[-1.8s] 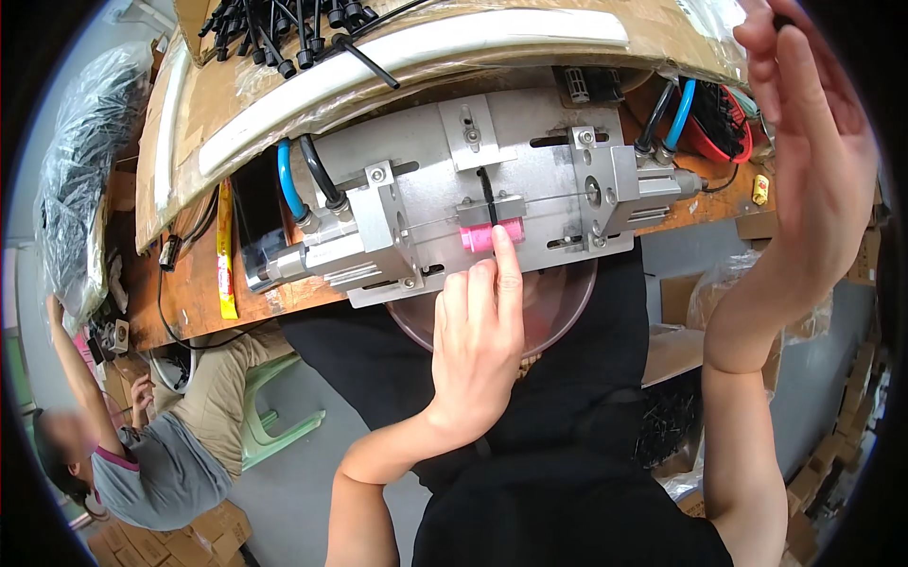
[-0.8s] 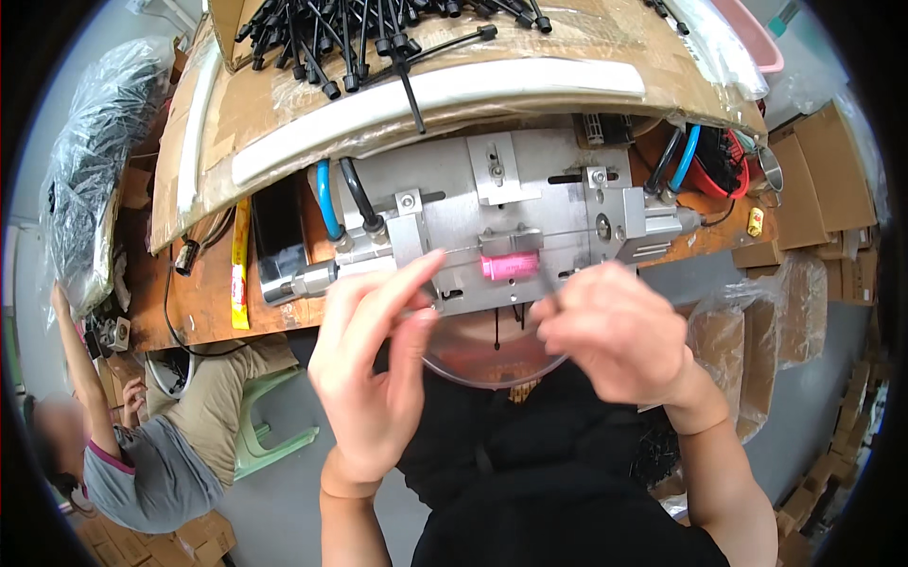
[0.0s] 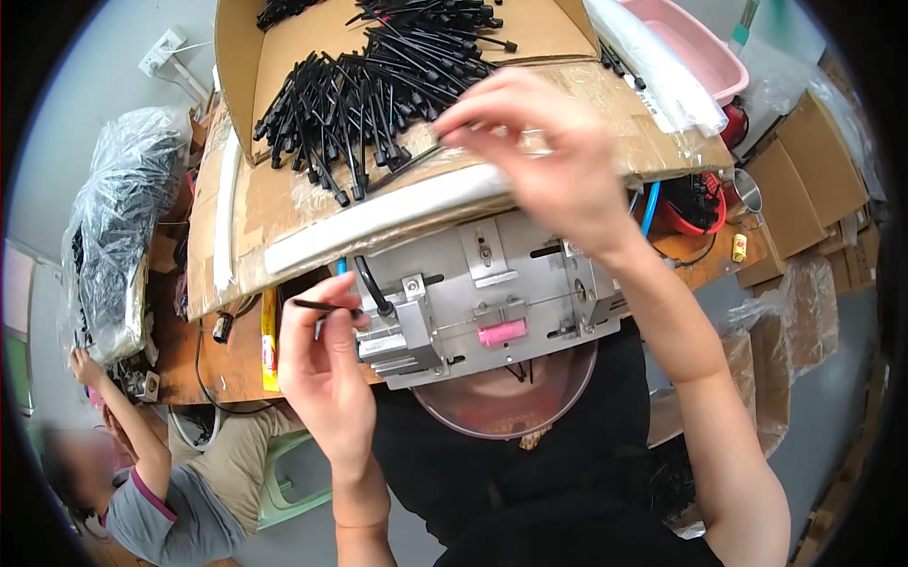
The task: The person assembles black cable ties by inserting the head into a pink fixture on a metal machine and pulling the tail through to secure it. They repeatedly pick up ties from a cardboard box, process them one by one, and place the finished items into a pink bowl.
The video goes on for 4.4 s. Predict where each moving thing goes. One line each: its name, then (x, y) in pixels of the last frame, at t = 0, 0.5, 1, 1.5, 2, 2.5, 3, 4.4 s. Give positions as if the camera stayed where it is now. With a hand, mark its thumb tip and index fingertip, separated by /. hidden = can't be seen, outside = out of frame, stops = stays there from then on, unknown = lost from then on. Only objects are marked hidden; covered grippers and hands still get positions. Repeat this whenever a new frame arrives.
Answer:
black cable tie: (324, 306) (367, 286) (417, 264) (505, 320) (499, 314) (536, 499) (536, 442) (502, 309)
short black plastic piece: hidden hidden hidden (523, 278) (543, 314) (566, 360) (592, 414) hidden
left hand: (340, 307)/(342, 282) (381, 191)/(377, 181) (423, 298)/(399, 232) (492, 389)/(499, 326) (480, 384)/(500, 337) (531, 542)/(514, 499) (516, 481)/(542, 449) (504, 384)/(507, 323)
right hand: (458, 138)/(449, 131) (490, 93)/(496, 84) (519, 103)/(520, 89) (524, 254)/(513, 259) (529, 258)/(497, 246) (644, 512)/(594, 453) (606, 396)/(581, 384) (585, 309)/(579, 298)

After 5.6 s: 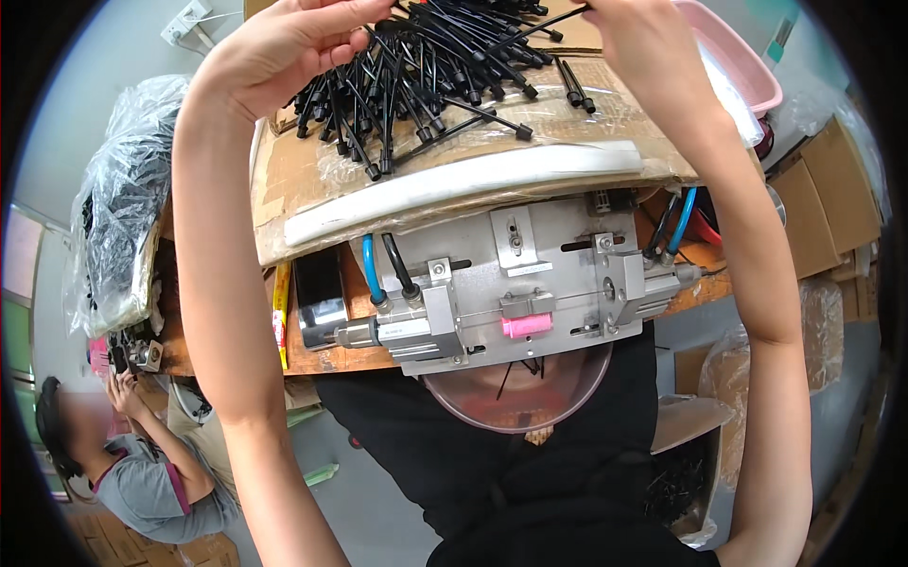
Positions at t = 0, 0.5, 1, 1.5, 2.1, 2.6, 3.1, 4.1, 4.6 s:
black cable tie: (397, 17) (456, 263) (530, 306) hidden hidden hidden hidden hidden hidden
black cable tie: (546, 24) (696, 93) (738, 182) (528, 320) hidden hidden hidden hidden hidden
black cable tie: hidden hidden hidden (395, 153) (524, 318) (521, 292) hidden hidden hidden
black cable tie: hidden hidden hidden hidden hidden (618, 305) (531, 318) hidden hidden
black cable tie: hidden hidden hidden hidden hidden hidden (428, 125) (529, 308) (531, 317)
black cable tie: hidden hidden hidden hidden hidden hidden hidden (706, 130) (551, 317)
left hand: (379, 4)/(388, 3) (459, 345)/(465, 270) (524, 373)/(535, 313) (406, 160)/(411, 148) (518, 383)/(525, 332) (509, 337)/(525, 282) (422, 139)/(440, 121) (521, 381)/(530, 323) (511, 402)/(521, 334)
right hand: (606, 14)/(593, 1) (705, 102)/(684, 77) (718, 260)/(724, 220) (536, 377)/(530, 328) (518, 101)/(511, 75) (589, 348)/(596, 309) (536, 372)/(531, 322) (744, 184)/(723, 146) (556, 377)/(557, 328)

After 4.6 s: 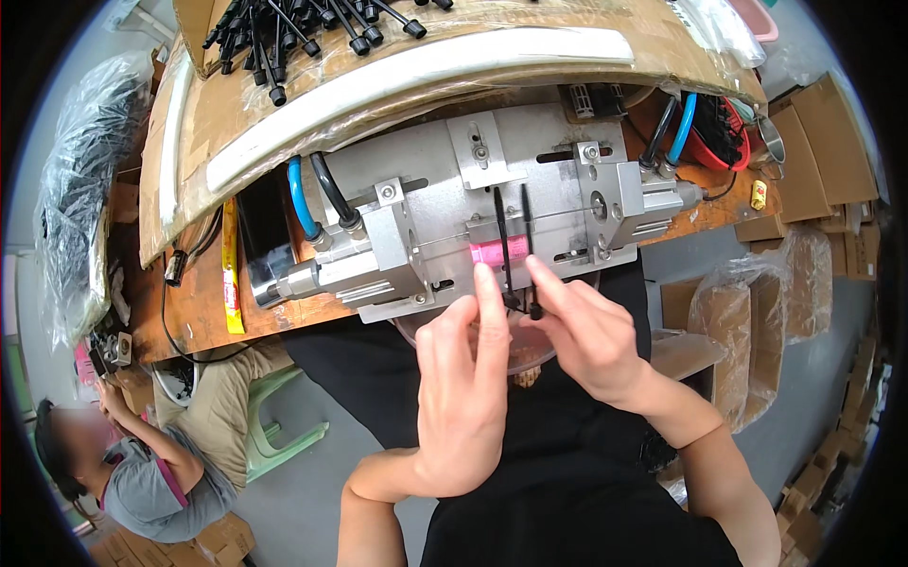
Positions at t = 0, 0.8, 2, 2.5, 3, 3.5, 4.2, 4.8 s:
black cable tie: hidden (399, 23) (506, 247) hidden hidden hidden hidden hidden
black cable tie: hidden outside (573, 233) (503, 246) hidden hidden hidden hidden
black cable tie: hidden hidden hidden hidden (355, 9) (505, 230) (499, 252) hidden
black cable tie: hidden hidden hidden hidden hidden (698, 3) (506, 247) hidden
left hand: (489, 347)/(493, 264) (409, 34)/(401, 23) (490, 334)/(482, 253) (471, 319)/(462, 235) (363, 93)/(358, 53) (514, 307)/(509, 243) (493, 349)/(486, 272) (403, 10)/outside
right hand: (539, 315)/(537, 256) outside (569, 301)/(573, 244) (529, 300)/(510, 245) outside (704, 15)/outside (526, 311)/(514, 254) outside

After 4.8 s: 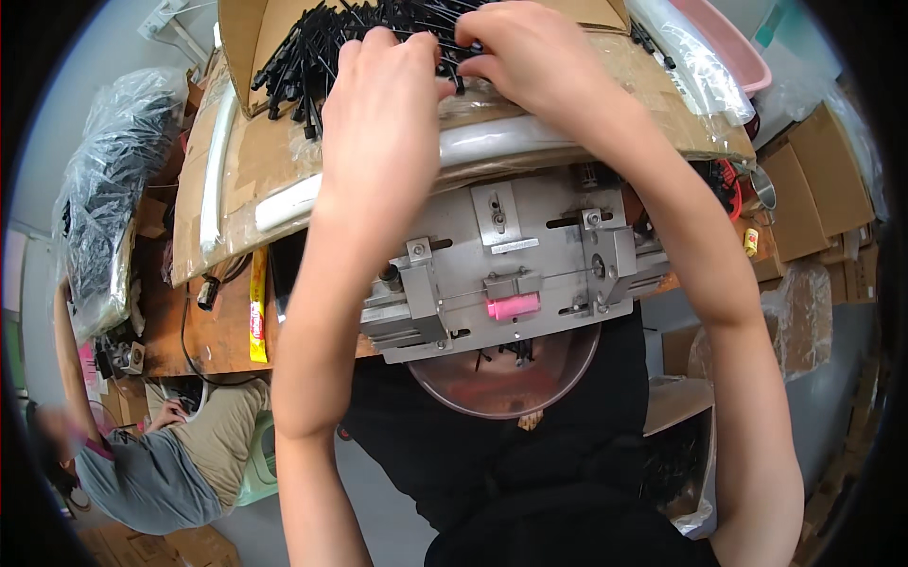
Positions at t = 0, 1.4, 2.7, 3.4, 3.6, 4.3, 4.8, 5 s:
black cable tie: hidden (341, 73) (512, 284) hidden hidden hidden hidden hidden
black cable tie: hidden hidden hidden (362, 157) (365, 130) (336, 189) (513, 287) (514, 287)
left hand: (441, 91)/(431, 67) (301, 106)/(313, 97) (504, 361)/(515, 296) (356, 168)/(359, 141) (357, 176)/(358, 146) (350, 280)/(344, 241) (510, 366)/(514, 300) (512, 369)/(515, 300)
right hand: (480, 58)/(478, 46) (554, 89)/(553, 75) (742, 25)/(729, 4) (531, 356)/(516, 308) (536, 357)/(520, 305) (532, 357)/(519, 307) (564, 359)/(564, 309) (567, 360)/(567, 312)

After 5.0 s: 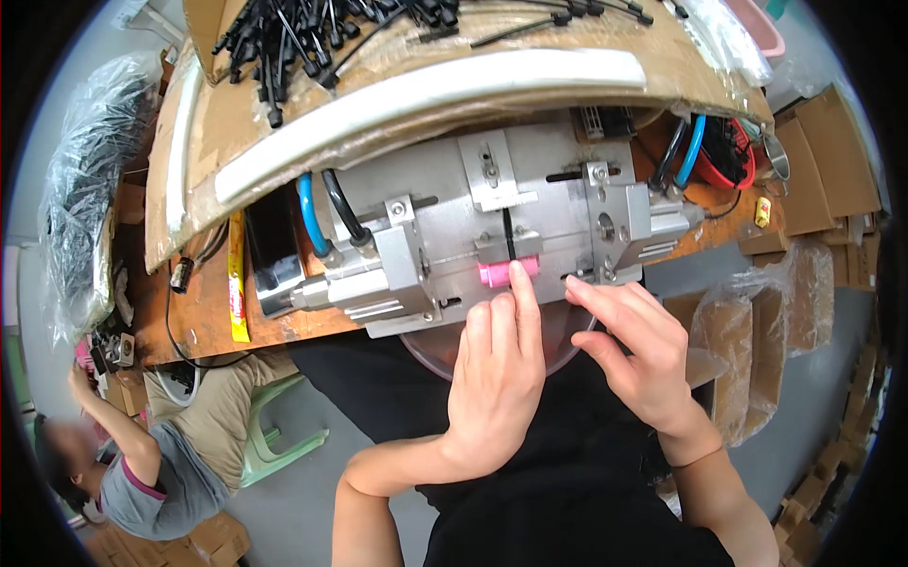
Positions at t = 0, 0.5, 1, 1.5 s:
short black plastic piece: (434, 34) (415, 41) (494, 88) (602, 179)
black cable tie: (519, 30) (536, 87) (550, 155) (560, 227)
left hand: (510, 340)/(513, 264) (323, 60)/(334, 36) (613, 52)/(566, 35) (535, 294)/(564, 231)
right hand: (573, 333)/(574, 278) (433, 28)/(434, 20) (661, 6)/outside (614, 160)/(584, 151)

